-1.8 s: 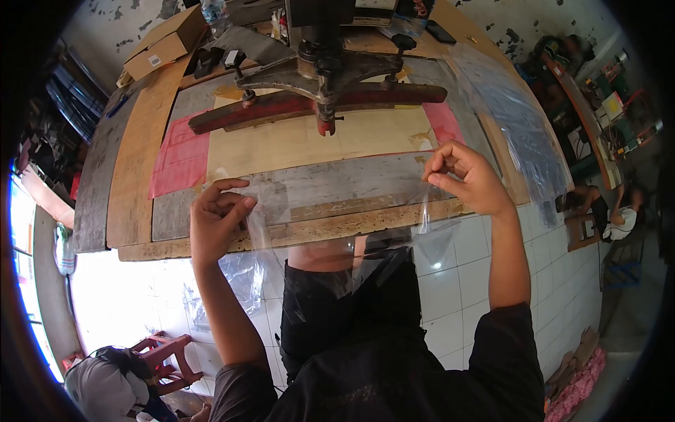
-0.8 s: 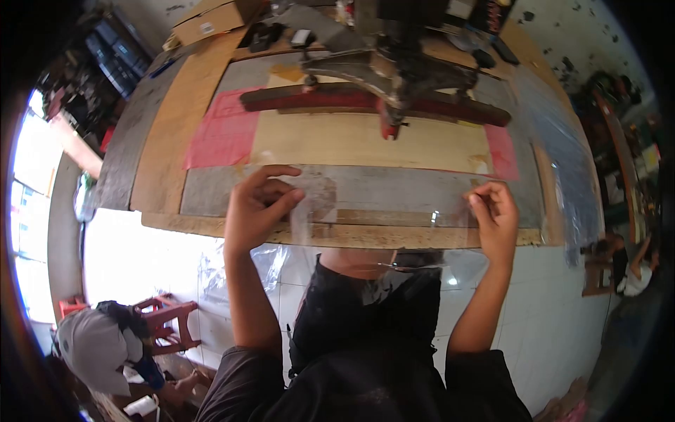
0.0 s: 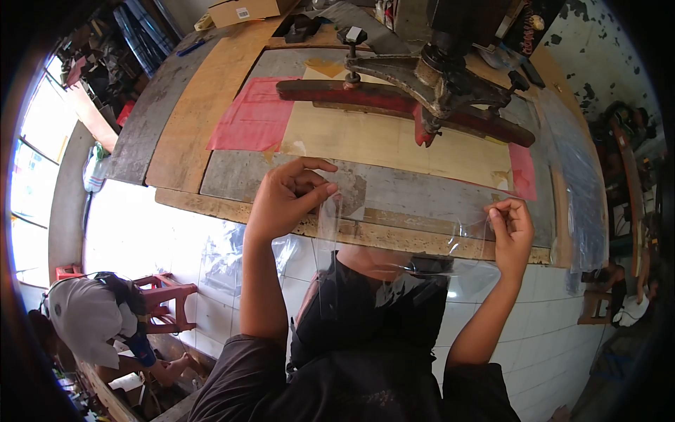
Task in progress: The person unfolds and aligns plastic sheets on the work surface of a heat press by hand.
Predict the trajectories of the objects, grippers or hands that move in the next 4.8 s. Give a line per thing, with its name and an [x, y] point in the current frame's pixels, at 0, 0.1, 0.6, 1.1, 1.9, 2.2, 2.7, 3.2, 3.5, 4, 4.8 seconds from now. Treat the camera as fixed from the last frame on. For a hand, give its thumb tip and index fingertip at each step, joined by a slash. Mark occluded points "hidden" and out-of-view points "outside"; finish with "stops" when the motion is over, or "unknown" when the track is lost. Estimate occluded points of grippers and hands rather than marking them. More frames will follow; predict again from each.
clear plastic sheet: [403, 245] [404, 245] [405, 245] [406, 245] [406, 245] [406, 245] [406, 244] [406, 244] [405, 244] [412, 237] [411, 205]
right hand: [493, 210]/[497, 208] [493, 210]/[497, 208] [492, 210]/[496, 209] [492, 211]/[496, 210] [492, 210]/[495, 210] [492, 211]/[495, 210] [491, 211]/[495, 210] [492, 211]/[495, 210] [491, 211]/[495, 210] [501, 197]/[506, 197] [483, 157]/[485, 154]

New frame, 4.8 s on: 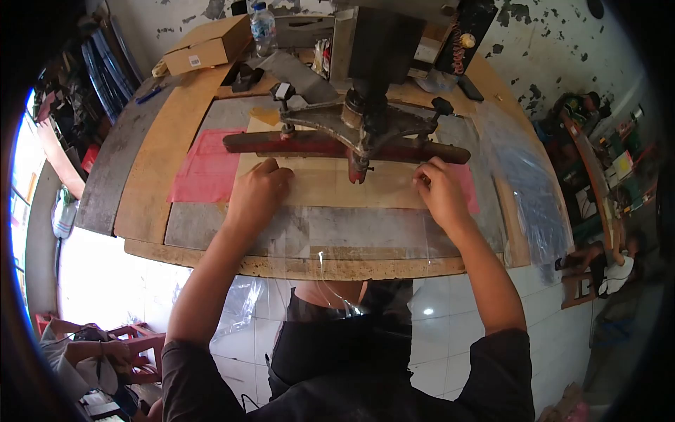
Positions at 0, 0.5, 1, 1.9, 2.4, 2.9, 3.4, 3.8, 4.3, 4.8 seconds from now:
left hand: [285, 182]/[289, 176] [282, 191]/[284, 182] [284, 202]/[288, 182] [291, 189]/[292, 169] [290, 188]/[289, 170] [290, 188]/[290, 167] [290, 187]/[289, 168] [287, 194]/[288, 173] unknown
right hand: [418, 182]/[420, 179] [420, 189]/[417, 181] [423, 196]/[419, 179] [425, 184]/[420, 170] [424, 182]/[419, 167] [424, 182]/[419, 168] [425, 182]/[421, 168] stops

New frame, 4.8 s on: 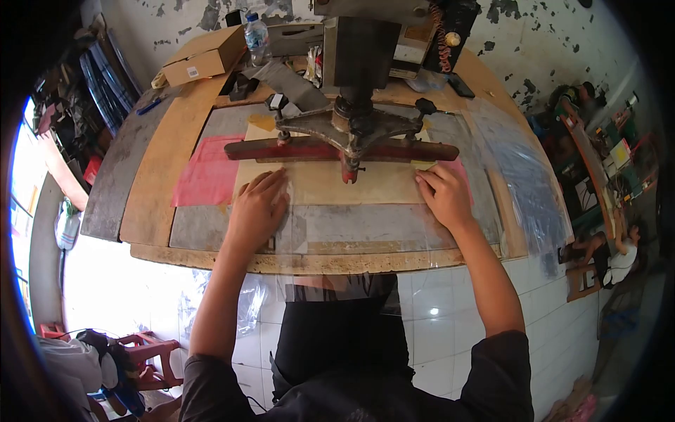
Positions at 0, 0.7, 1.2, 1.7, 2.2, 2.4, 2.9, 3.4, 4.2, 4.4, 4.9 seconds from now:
right hand: [420, 180]/[421, 176] [422, 179]/[423, 177] [421, 179]/[422, 176] [422, 178]/[423, 176] [422, 178]/[421, 174] [420, 179]/[417, 170] [420, 179]/[413, 167] stops

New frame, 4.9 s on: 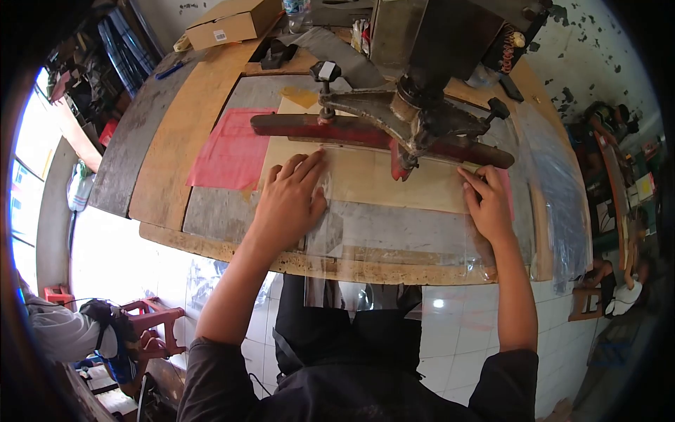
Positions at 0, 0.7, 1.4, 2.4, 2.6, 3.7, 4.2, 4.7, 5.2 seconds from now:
left hand: [315, 192]/[322, 160] [314, 191]/[321, 163] [281, 240]/[287, 232] [279, 246]/[288, 243] stops
right hand: [467, 187]/[461, 171] [471, 185]/[466, 171] [504, 240]/[508, 224] [508, 238]/[511, 230] stops

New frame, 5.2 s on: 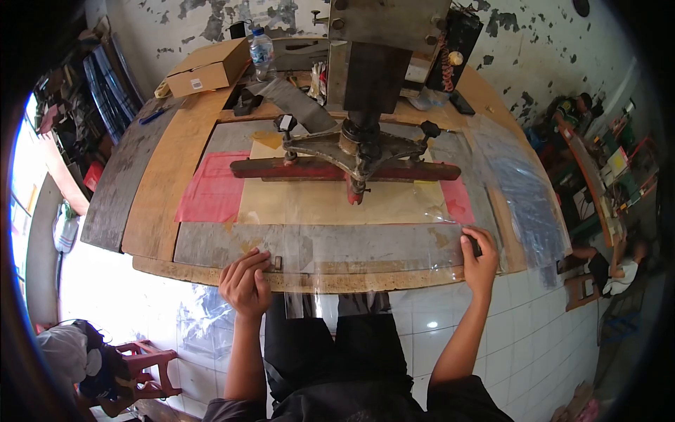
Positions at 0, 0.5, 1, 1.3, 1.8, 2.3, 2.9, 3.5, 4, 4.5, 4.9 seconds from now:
clear plastic sheet: [360, 243] [360, 243] [362, 244] [359, 252] [359, 280] [347, 270] [346, 267] [350, 264] [350, 268] stops
left hand: [258, 266]/[266, 266] [258, 269]/[265, 266] [259, 273]/[264, 271] [261, 272]/[264, 268] [292, 253]/[280, 226] [276, 244]/[287, 245] [277, 246]/[286, 246] [273, 242]/[282, 252] [275, 245]/[281, 237] [274, 252]/[263, 207] [274, 252]/[260, 207]
right hand: [465, 238]/[467, 231] [460, 241]/[464, 228] [423, 203]/[430, 198] [434, 226]/[436, 222] [455, 247]/[452, 247] [440, 227]/[436, 224] [440, 228]/[436, 225] [439, 229]/[436, 226] [437, 229]/[433, 227] stops

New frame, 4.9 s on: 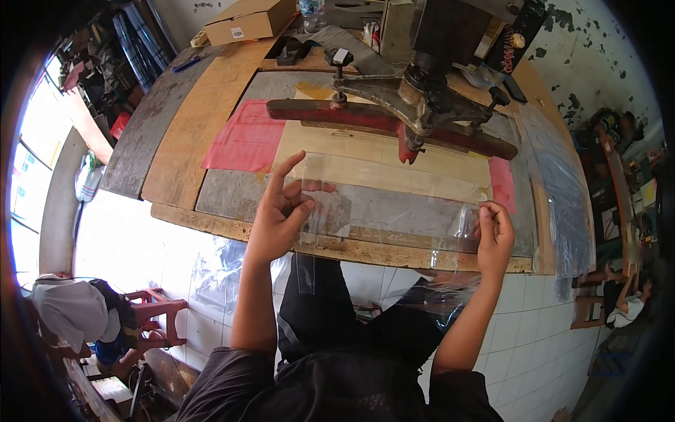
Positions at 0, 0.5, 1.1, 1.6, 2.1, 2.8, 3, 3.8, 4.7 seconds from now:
clear plastic sheet: [386, 237] [386, 237] [384, 240] [383, 242] [372, 246] [316, 283] [314, 282] [263, 259] [315, 296]
left hand: [309, 205]/[300, 154] [307, 206]/[301, 153] [315, 204]/[305, 163] [315, 202]/[299, 157] [395, 301]/[394, 276] [403, 322]/[403, 311] [395, 325]/[392, 316] [233, 341]/[245, 302] [186, 255]/[194, 249]
right hand: [483, 209]/[480, 206] [482, 209]/[478, 207] [479, 210]/[476, 210] [479, 211]/[476, 210] [476, 232]/[469, 236] [432, 290]/[427, 276] [426, 313]/[412, 284] [361, 323]/[319, 320] [441, 317]/[442, 296]

